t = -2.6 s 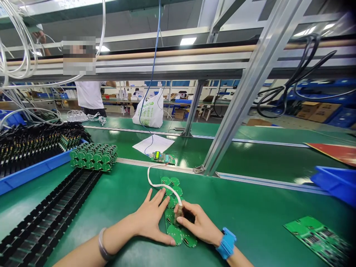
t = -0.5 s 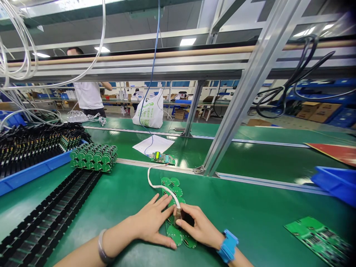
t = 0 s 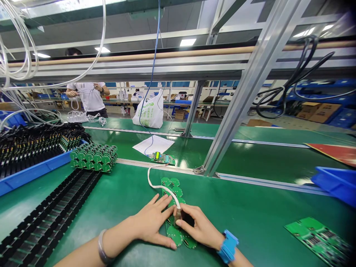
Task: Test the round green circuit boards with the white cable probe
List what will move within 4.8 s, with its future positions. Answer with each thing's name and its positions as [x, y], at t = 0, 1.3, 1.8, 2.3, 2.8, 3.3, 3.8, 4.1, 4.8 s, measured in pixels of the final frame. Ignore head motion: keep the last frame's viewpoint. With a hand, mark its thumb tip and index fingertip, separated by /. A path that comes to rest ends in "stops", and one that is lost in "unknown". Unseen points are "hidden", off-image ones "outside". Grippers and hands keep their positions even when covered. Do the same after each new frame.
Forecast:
panel of round green circuit boards: hidden [175, 210] [175, 211] [182, 225] [183, 226] [184, 226] [184, 226] [184, 226] hidden
test probe with white cable: [178, 214] [178, 214] [182, 205] [195, 189] stops
right hand: [174, 218]/[181, 223] [175, 219]/[181, 223] [179, 210]/[178, 208] [192, 191]/[190, 186] [192, 190]/[191, 187] stops

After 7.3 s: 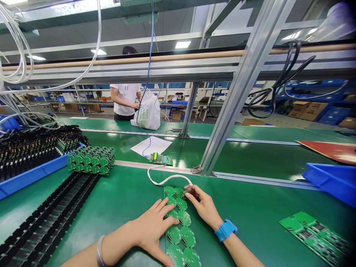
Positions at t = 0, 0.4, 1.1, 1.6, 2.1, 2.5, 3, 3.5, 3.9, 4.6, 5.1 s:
right hand: [186, 192]/[184, 191] [185, 193]/[183, 193] [183, 192]/[182, 192] [184, 192]/[182, 192] [184, 193]/[182, 192] [184, 193]/[182, 192] [184, 192]/[182, 192] [184, 192]/[182, 192] [184, 192]/[182, 191] [183, 196]/[182, 195] [182, 196]/[181, 198]

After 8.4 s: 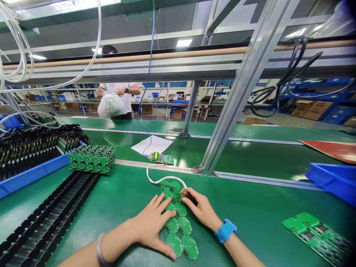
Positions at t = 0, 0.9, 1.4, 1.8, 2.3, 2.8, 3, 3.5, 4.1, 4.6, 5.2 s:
panel of round green circuit boards: hidden [172, 209] [172, 209] [172, 209] [172, 209] [172, 209] [172, 209] hidden hidden [172, 209] [168, 203]
test probe with white cable: [185, 194] [185, 198] [184, 198] [183, 197] [183, 197] [183, 197] [183, 197] [183, 197] [183, 197] [183, 197] [184, 202]
right hand: [183, 196]/[181, 196] [181, 201]/[181, 201] [180, 202]/[181, 204] [180, 202]/[181, 203] [180, 202]/[180, 203] [180, 202]/[180, 203] [180, 202]/[180, 202] [180, 202]/[180, 203] [180, 202]/[180, 203] [180, 202]/[180, 203] [180, 206]/[180, 205]

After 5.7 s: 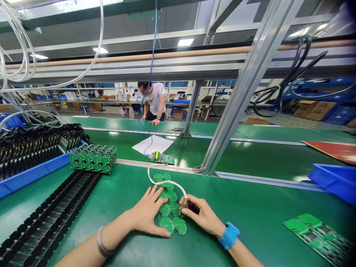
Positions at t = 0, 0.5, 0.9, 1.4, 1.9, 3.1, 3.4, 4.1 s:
test probe with white cable: [184, 203] [182, 205] [182, 205] [181, 205] [181, 205] [181, 205] [181, 205] [191, 194]
right hand: [180, 208]/[181, 207] [179, 210]/[183, 214] [178, 209]/[183, 213] [178, 210]/[178, 210] [178, 210]/[178, 210] [178, 209]/[183, 213] [178, 209]/[183, 213] [187, 196]/[186, 195]

